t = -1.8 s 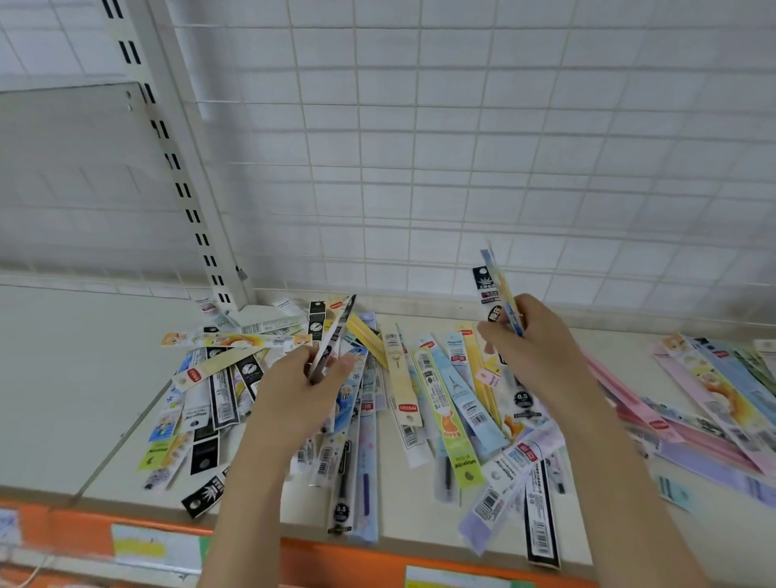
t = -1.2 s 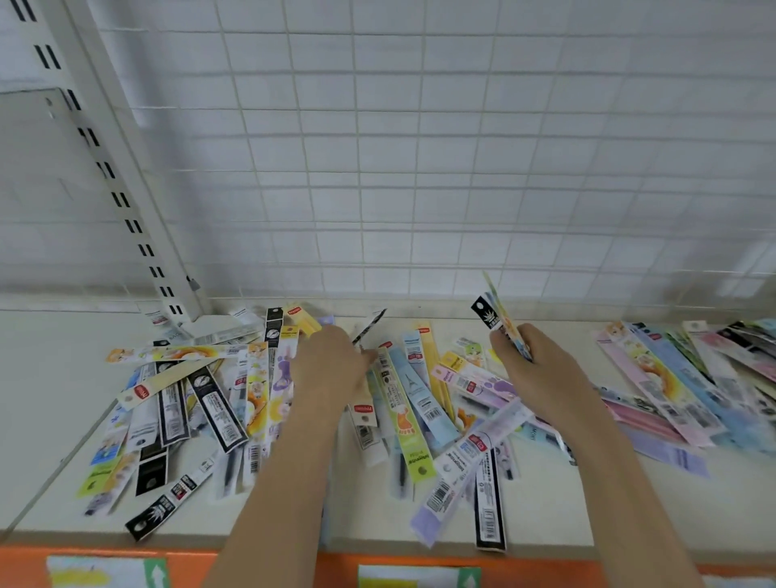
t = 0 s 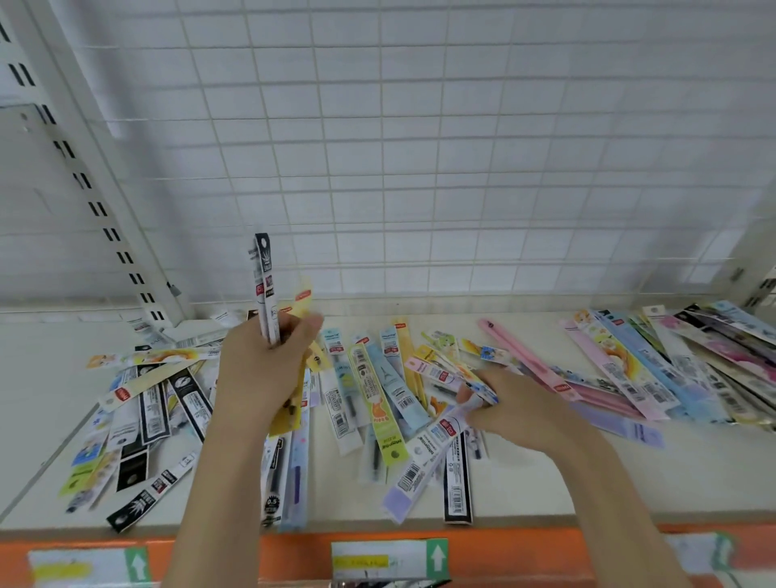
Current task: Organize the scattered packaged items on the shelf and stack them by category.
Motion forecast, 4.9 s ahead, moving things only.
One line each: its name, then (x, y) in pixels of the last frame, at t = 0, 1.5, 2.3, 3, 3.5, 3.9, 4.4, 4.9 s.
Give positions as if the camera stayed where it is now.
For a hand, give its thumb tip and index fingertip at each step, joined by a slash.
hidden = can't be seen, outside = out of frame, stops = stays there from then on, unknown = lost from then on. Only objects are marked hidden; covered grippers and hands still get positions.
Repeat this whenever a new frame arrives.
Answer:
bundle of mostly black-and-white refill packs: (267, 309) (244, 350) (225, 359) (231, 341) (226, 338) (210, 336) (181, 334) (150, 347)
bundle of multicoloured refill packs: (473, 378) (474, 338) (435, 318) (401, 319) (398, 313) (401, 310) (347, 300) (297, 320)
cream refill pack with red logo: (295, 333) (261, 345) (243, 352) (245, 336) (239, 332) hidden hidden hidden
left hand: (316, 313)/(311, 347) (256, 350)/(277, 344) (235, 359)/(256, 349) (235, 343)/(260, 345) (232, 336)/(254, 336) (239, 341)/(210, 372) (206, 337)/(179, 370) (171, 349)/(148, 379)
right hand: (459, 412)/(460, 406) (467, 378)/(459, 390) (413, 325)/(418, 353) (382, 324)/(395, 353) (373, 326)/(377, 334) (378, 319)/(392, 352) (341, 316)/(354, 309) (313, 336)/(319, 336)

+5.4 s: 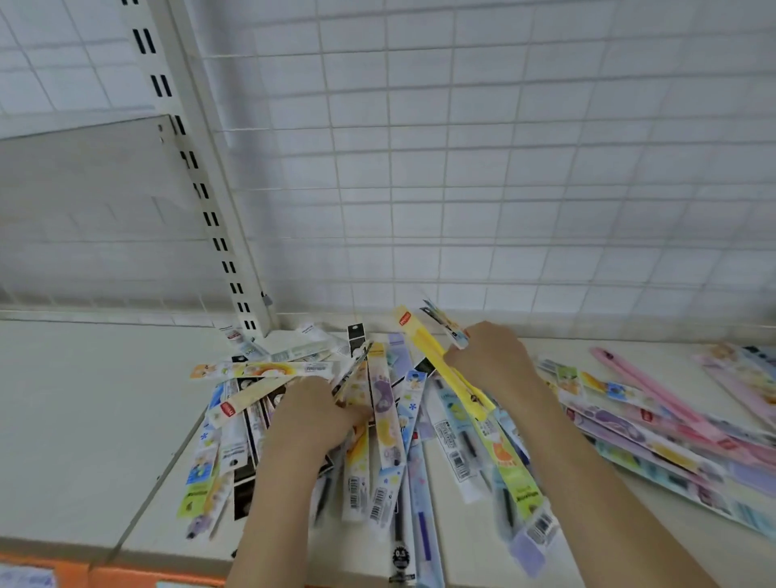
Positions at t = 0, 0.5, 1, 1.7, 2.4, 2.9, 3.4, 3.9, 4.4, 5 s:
bundle of mostly black-and-white refill packs: (348, 375) (264, 351) (244, 356) (324, 377) (333, 344) (388, 329) (386, 334) (411, 362) (416, 440) (344, 414)
bundle of multicoloured refill packs: (451, 330) (394, 329) (395, 341) (429, 339) (510, 333) (539, 344) (532, 347) (597, 363) (625, 404) (483, 395)
yellow refill pack with red logo: (446, 367) (385, 319) hidden hidden hidden hidden hidden hidden hidden hidden
left hand: (370, 399)/(333, 412) (273, 363)/(272, 380) (257, 373)/(269, 379) (346, 398)/(313, 417) (335, 353)/(329, 374) (414, 362)/(378, 364) (378, 351)/(372, 366) (428, 369)/(411, 397) (436, 453)/(408, 480) (354, 431)/(334, 469)
right hand: (455, 352)/(466, 363) (363, 342)/(406, 355) (395, 357)/(407, 372) (435, 370)/(433, 372) (491, 358)/(485, 358) (506, 364)/(517, 363) (512, 361)/(507, 366) (567, 376)/(570, 382) (600, 417)/(594, 425) (481, 421)/(512, 430)

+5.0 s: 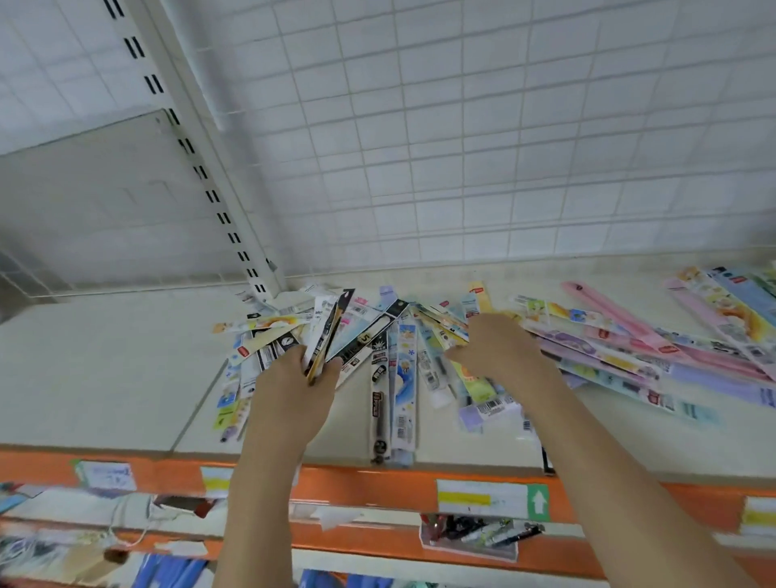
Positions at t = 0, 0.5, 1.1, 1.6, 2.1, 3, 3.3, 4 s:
bundle of mostly black-and-white refill packs: (325, 339) (318, 332) (398, 350) (359, 332) (308, 341) (332, 348) (317, 346) (380, 316)
bundle of multicoloured refill packs: (451, 325) (462, 280) (503, 301) (501, 321) (458, 313) (440, 294) (425, 308) (463, 284)
lime-green refill pack with orange picture: (467, 370) (440, 303) hidden hidden hidden hidden hidden hidden
blue cartoon refill pack with stars: (405, 382) (405, 382) (407, 419) (376, 376) (328, 316) hidden hidden hidden
left hand: (335, 353)/(319, 380) (320, 343)/(302, 363) (422, 368)/(380, 385) (367, 341)/(357, 366) (316, 355)/(314, 372) (344, 363)/(323, 389) (326, 363)/(309, 384) (369, 336)/(360, 337)
right hand: (452, 348)/(475, 351) (450, 313)/(446, 320) (491, 336)/(501, 326) (486, 341)/(506, 340) (459, 335)/(485, 334) (456, 323)/(456, 306) (437, 336)/(448, 335) (459, 316)/(475, 305)

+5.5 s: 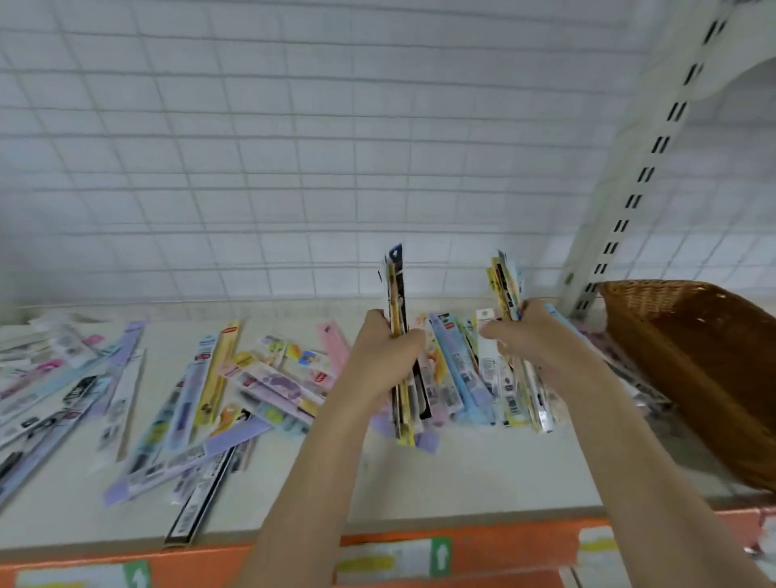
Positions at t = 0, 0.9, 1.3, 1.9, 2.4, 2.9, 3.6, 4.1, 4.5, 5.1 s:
bundle of mostly black-and-white refill packs: (400, 339) (413, 329) (394, 322) (428, 356) stops
bundle of multicoloured refill packs: (517, 333) (510, 337) (492, 338) (497, 333) (478, 340) (490, 364) stops
pink refill pack with red logo: (338, 349) (338, 349) (338, 349) (338, 349) (338, 349) (338, 349) (311, 334) (330, 317) (362, 361) (403, 367)
yellow refill pack with purple footprint: (279, 382) (279, 382) (279, 382) (279, 382) (279, 382) (279, 382) (279, 382) (279, 382) (279, 382) (266, 355)
left hand: (415, 338)/(405, 334) (442, 345)/(441, 342) (428, 330)/(428, 330) (451, 340)/(448, 348) (416, 329)/(399, 315) (293, 346)/(300, 341) (162, 382)/(173, 387) (177, 372)/(191, 372) (240, 378)/(236, 391) (243, 359)/(243, 374)
right hand: (476, 325)/(500, 318) (485, 347)/(509, 342) (476, 375)/(503, 363) (478, 342)/(503, 307) (472, 349)/(486, 321) (395, 344)/(402, 348) (319, 350)/(314, 362) (321, 339)/(299, 333) (359, 346)/(353, 334) (401, 342)/(387, 356)

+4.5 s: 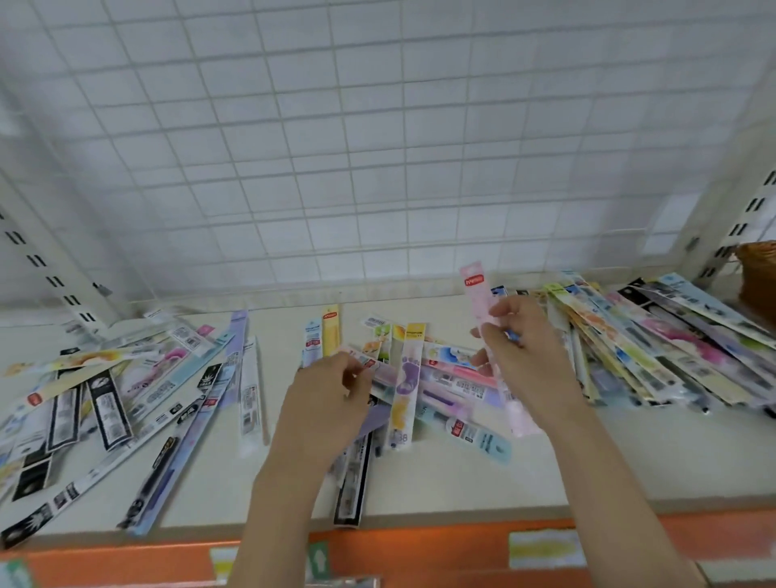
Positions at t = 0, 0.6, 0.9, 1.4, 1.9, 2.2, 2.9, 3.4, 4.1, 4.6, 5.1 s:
pink refill pack with red logo: (495, 343) (544, 347) (510, 339) (476, 302) (522, 272) (439, 282) (423, 296) (473, 271) (491, 326) (475, 333) (455, 347)
yellow refill pack with purple footprint: (407, 382) (391, 340) (347, 327) (324, 333) (337, 342) (307, 352) (288, 361) (328, 335) (404, 345) (374, 340) (315, 329)
blue-and-white cartoon refill pack: (455, 358) (455, 358) (447, 353) (461, 317) (495, 292) (429, 272) hidden hidden hidden hidden hidden
pale pink pack with purple refill: (418, 388) (418, 388) (418, 388) (418, 388) (418, 388) (418, 388) (418, 388) (418, 388) (422, 390) (398, 405) (317, 389)
left hand: (369, 364)/(367, 376) (370, 344)/(372, 360) (347, 341)/(338, 347) (329, 340)/(324, 361) (332, 354)/(322, 388) (303, 365)/(290, 400) (287, 374)/(269, 411) (321, 347)/(308, 375) (419, 358)/(386, 364) (377, 372)/(366, 385) (317, 362)/(285, 324)
right hand: (489, 327)/(488, 315) (538, 321)/(523, 337) (484, 340)/(475, 348) (466, 313)/(479, 334) (507, 274)/(496, 294) (413, 298)/(439, 310) (431, 306)/(436, 316) (451, 288)/(459, 307) (496, 343)/(496, 359) (480, 351)/(473, 358) (439, 371)/(470, 386)

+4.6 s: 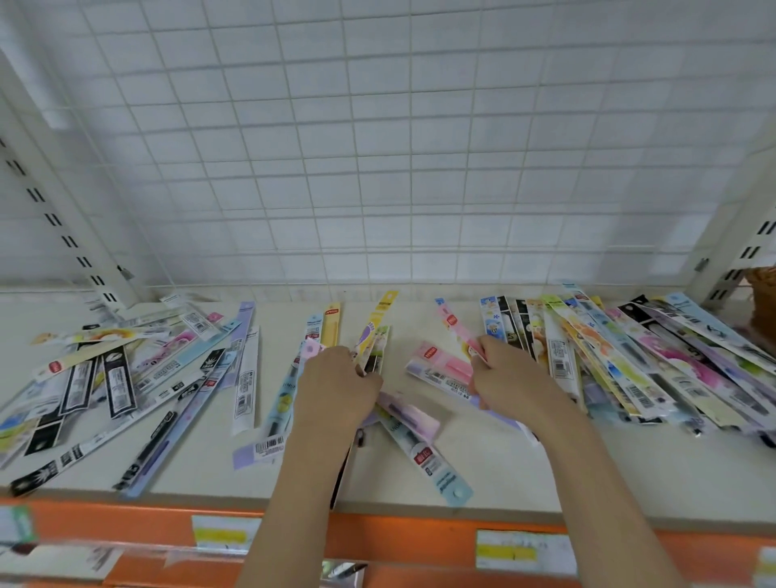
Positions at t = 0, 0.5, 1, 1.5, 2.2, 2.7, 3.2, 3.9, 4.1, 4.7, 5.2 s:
pink refill pack with red logo: (464, 336) (442, 346) (390, 367) (507, 316) (460, 330) (456, 332) (407, 321) (387, 326) (387, 323) (404, 319) (440, 318)
yellow refill pack with purple footprint: (367, 336) (309, 320) (290, 355) (339, 374) (250, 345) (288, 337) (254, 322) (294, 351) (292, 346) (291, 333) (329, 306)
teal refill pack with red label: (420, 451) (420, 451) (408, 445) (468, 371) (442, 382) (458, 406) (409, 396) hidden hidden hidden hidden
lavender refill pack with barcode: (269, 446) (269, 446) (269, 446) (331, 409) (226, 352) hidden hidden hidden hidden hidden hidden
pale pink pack with purple refill: (386, 401) (307, 377) (297, 356) hidden hidden hidden hidden hidden hidden hidden hidden
light blue pack with purple refill: (307, 352) (307, 352) (307, 352) (307, 352) (307, 352) (305, 369) (255, 366) hidden hidden hidden hidden
left hand: (368, 367)/(355, 378) (308, 351)/(283, 313) (299, 372)/(258, 401) (337, 404)/(297, 419) (252, 364)/(246, 384) (304, 352)/(277, 374) (254, 359)/(240, 364) (296, 371)/(267, 370) (283, 367)/(267, 364) (279, 354)/(266, 367) (341, 323)/(313, 331)
right hand: (469, 355)/(463, 361) (426, 370)/(455, 387) (385, 395)/(405, 409) (473, 344)/(473, 359) (440, 362)/(450, 343) (444, 336)/(470, 378) (406, 334)/(406, 354) (378, 341)/(391, 363) (380, 335)/(396, 358) (391, 324)/(408, 360) (420, 325)/(426, 345)

